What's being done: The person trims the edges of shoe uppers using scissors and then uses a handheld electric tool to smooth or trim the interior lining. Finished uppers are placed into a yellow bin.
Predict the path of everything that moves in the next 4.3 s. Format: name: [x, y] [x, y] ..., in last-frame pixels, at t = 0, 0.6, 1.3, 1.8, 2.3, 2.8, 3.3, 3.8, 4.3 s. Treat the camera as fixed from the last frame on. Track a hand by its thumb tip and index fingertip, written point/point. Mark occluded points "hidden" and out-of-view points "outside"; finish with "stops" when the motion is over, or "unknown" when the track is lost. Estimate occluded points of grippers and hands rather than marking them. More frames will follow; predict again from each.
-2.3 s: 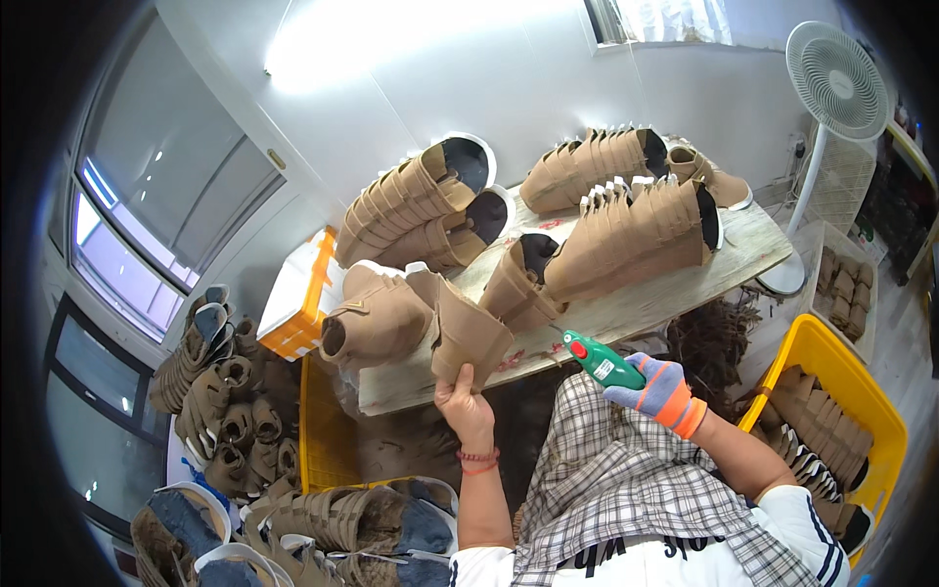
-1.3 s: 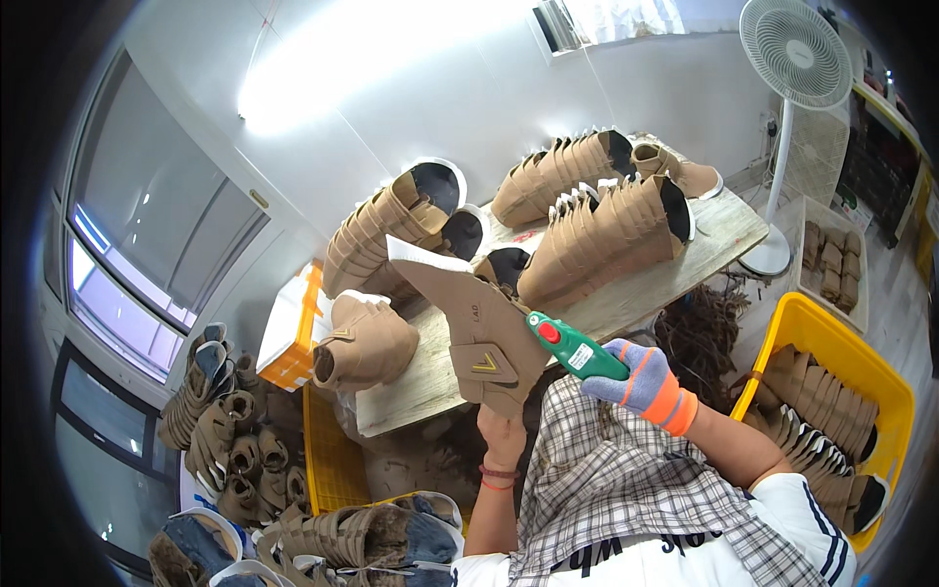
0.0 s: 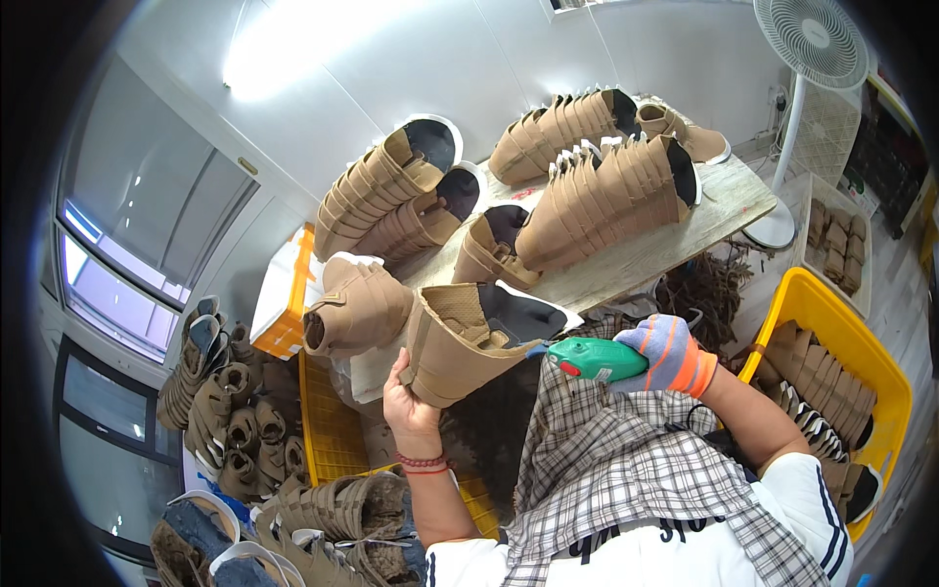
green electric scissors: [594, 358] [564, 371] [603, 346] [625, 329] [605, 322] [615, 329] [636, 328] [643, 326] [646, 330]
tan shoe upper: [467, 346] [432, 342] [320, 314] [342, 307] [342, 307] [425, 305] [429, 286] [431, 297] [428, 297]
stack of white-toed tan shoe uppers: [359, 307] [359, 307] [358, 304] [361, 298] [361, 298] [375, 292] [374, 279] stops
left hand: [398, 352]/[413, 332] [388, 391]/[391, 360] [324, 360]/[311, 343] [416, 333]/[402, 335] [450, 359]/[467, 357] [436, 352]/[432, 355] [437, 339]/[436, 344] [503, 309]/[492, 310] [517, 300]/[492, 306]
right hand: [616, 386]/[625, 350] [583, 414]/[584, 364] [614, 385]/[618, 349] [629, 367]/[639, 333] [609, 358]/[625, 325] [615, 360]/[630, 332] [637, 360]/[654, 334] [643, 358]/[659, 334] [646, 360]/[661, 338]

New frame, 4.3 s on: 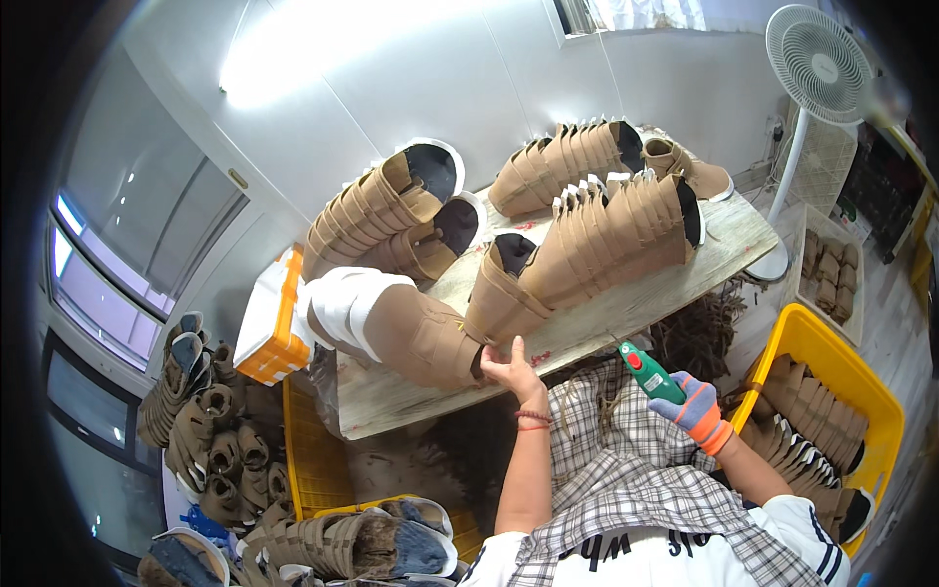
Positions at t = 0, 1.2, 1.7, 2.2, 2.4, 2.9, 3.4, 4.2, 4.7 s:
green electric scissors: [650, 376] [644, 378] [641, 397] [606, 400] [601, 392] [613, 390] [604, 364] [615, 371] [602, 345]
tan shoe upper: [424, 338] [453, 358] stops
nested pair of tan shoe uppers: [503, 295] [477, 376] [507, 377] [507, 360] [505, 355] [510, 351] [503, 345] [509, 343] [515, 345]
left hand: [516, 341]/[490, 347] [381, 379]/[399, 360] [418, 369]/[436, 350] [451, 418]/[443, 379] [478, 419]/[456, 386] [474, 413]/[456, 379] [527, 410]/[523, 400] [537, 408]/[532, 399] [536, 423]/[543, 406]
right hand: [650, 407]/[665, 383] [656, 409]/[671, 370] [653, 429]/[670, 391] [617, 443]/[626, 397] [611, 437]/[621, 388] [622, 429]/[633, 385] [610, 411]/[621, 373] [620, 415]/[631, 380] [609, 388]/[615, 365]

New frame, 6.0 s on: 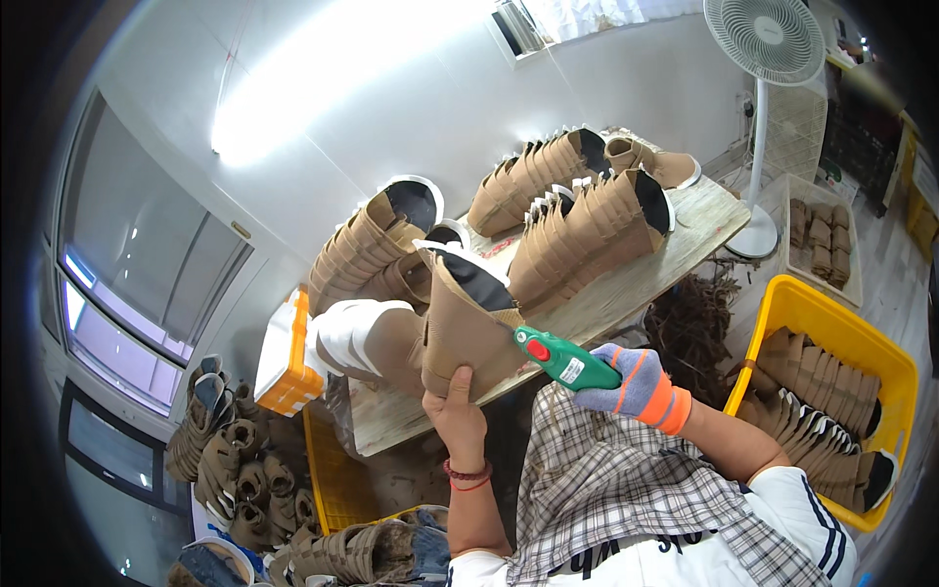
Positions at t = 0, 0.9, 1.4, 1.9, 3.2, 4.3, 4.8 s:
green electric scissors: [566, 361] [594, 308] [607, 369] [594, 386] [645, 347] [632, 340] [577, 351]
nested pair of tan shoe uppers: [467, 323] [489, 341] [463, 362] [469, 367] [406, 283] stops
small bunch of tan shoe uppers: [538, 266] [538, 266] [538, 266] [538, 266] [538, 266] [484, 298] [447, 328]
left hand: [462, 369]/[453, 350] [503, 405]/[491, 387] [392, 359]/[406, 345] [397, 363]/[411, 348] [521, 313]/[511, 307] [489, 338]/[482, 333] [443, 394]/[434, 376]
right hand: [576, 400]/[585, 366] [601, 352]/[609, 325] [622, 400]/[631, 363] [611, 414]/[616, 375] [645, 383]/[657, 354] [631, 375]/[646, 347] [582, 389]/[595, 356]

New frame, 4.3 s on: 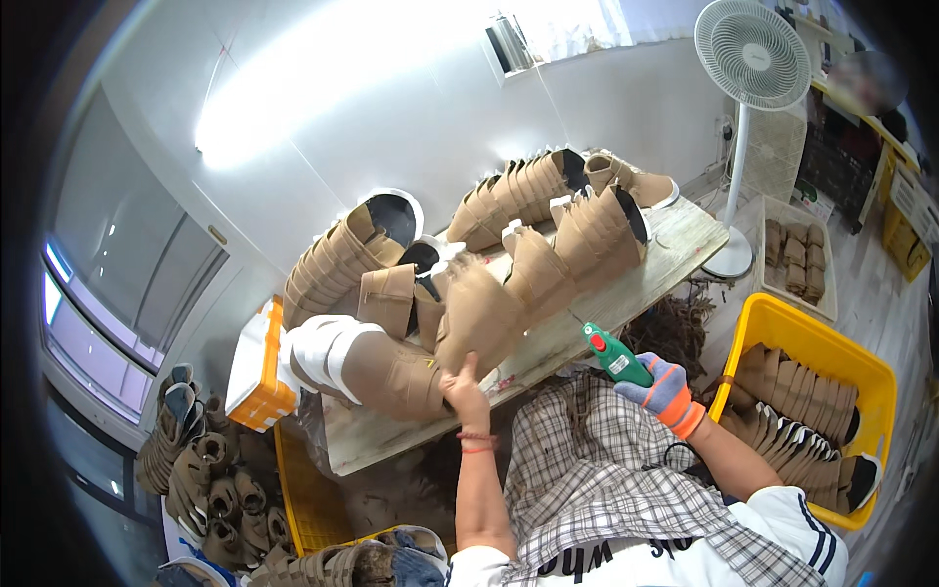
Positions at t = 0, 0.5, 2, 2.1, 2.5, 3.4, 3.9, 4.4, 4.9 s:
green electric scissors: [616, 358] [564, 369] [581, 341] [581, 341] [573, 343] [585, 351] [584, 348] stops
small bunch of tan shoe uppers: [477, 314] [452, 342] [485, 343] [485, 343] [485, 358] [481, 351] [488, 351] stops
left hand: [472, 356]/[464, 351] [428, 412]/[418, 394] [512, 426]/[510, 418] [511, 427]/[510, 419] [513, 440]/[513, 429] [518, 432]/[515, 427] [523, 434]/[519, 428] stops
right hand: [616, 392]/[629, 366] [570, 407]/[582, 374] [586, 378]/[593, 363] [586, 377]/[593, 363] [583, 377]/[586, 363] [595, 379]/[596, 380] unknown

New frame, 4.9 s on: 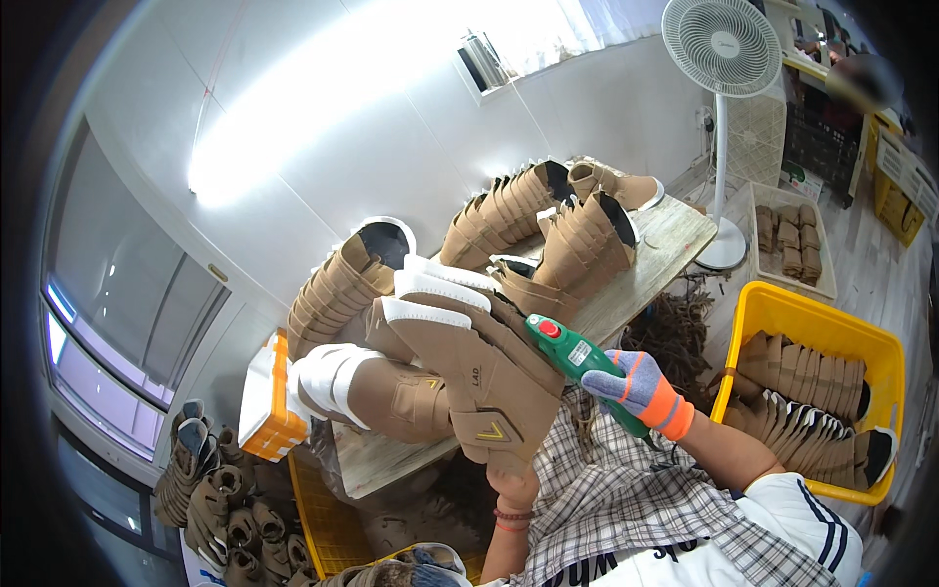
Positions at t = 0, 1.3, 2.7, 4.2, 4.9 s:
green electric scissors: [574, 352] [618, 390] [620, 365] [594, 335] [622, 386]
small bunch of tan shoe uppers: [486, 370] [458, 409] [440, 289] [500, 335] [476, 389]
left hand: [528, 448]/[528, 440] [384, 435]/[397, 416] [437, 328]/[432, 330] [519, 429]/[528, 419] [399, 405]/[417, 387]
right hand: [585, 378]/[587, 381] [635, 418]/[641, 381] [625, 402]/[634, 370] [605, 369]/[602, 360] [633, 415]/[641, 382]

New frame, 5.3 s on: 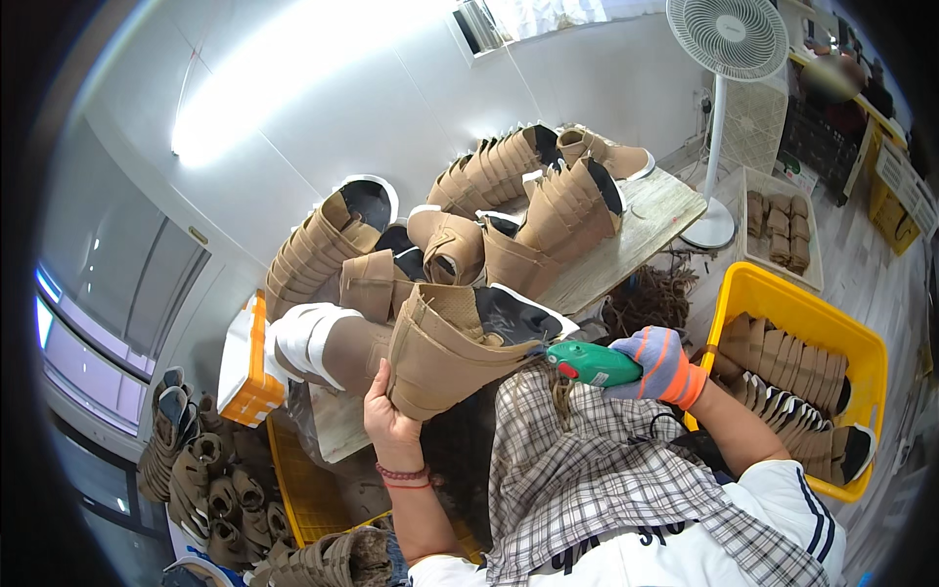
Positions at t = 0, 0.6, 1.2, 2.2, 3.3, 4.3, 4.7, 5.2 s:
green electric scissors: [593, 364] [571, 362] [575, 331] [557, 317] [577, 371] [579, 333] [615, 320] [626, 325]
small bunch of tan shoe uppers: [455, 349] [401, 321] [394, 276] [461, 301] [443, 357] [381, 238] hidden hidden
short stack of tan shoe uppers: [512, 255] [512, 255] [512, 255] [512, 255] [512, 255] [512, 255] [512, 255] [532, 268]
left hand: [378, 363]/[395, 345] [365, 366]/[365, 345] [392, 308]/[388, 297] [489, 382]/[499, 370] [372, 363]/[384, 347] [395, 289]/[385, 274] [476, 306]/[477, 305] [502, 294]/[499, 285]
right hand: [609, 394]/[616, 358] [577, 401]/[581, 362] [577, 370]/[588, 338] [564, 358]/[568, 337] [595, 402]/[601, 362] [580, 374]/[589, 337] [618, 354]/[631, 335] [624, 354]/[636, 338]

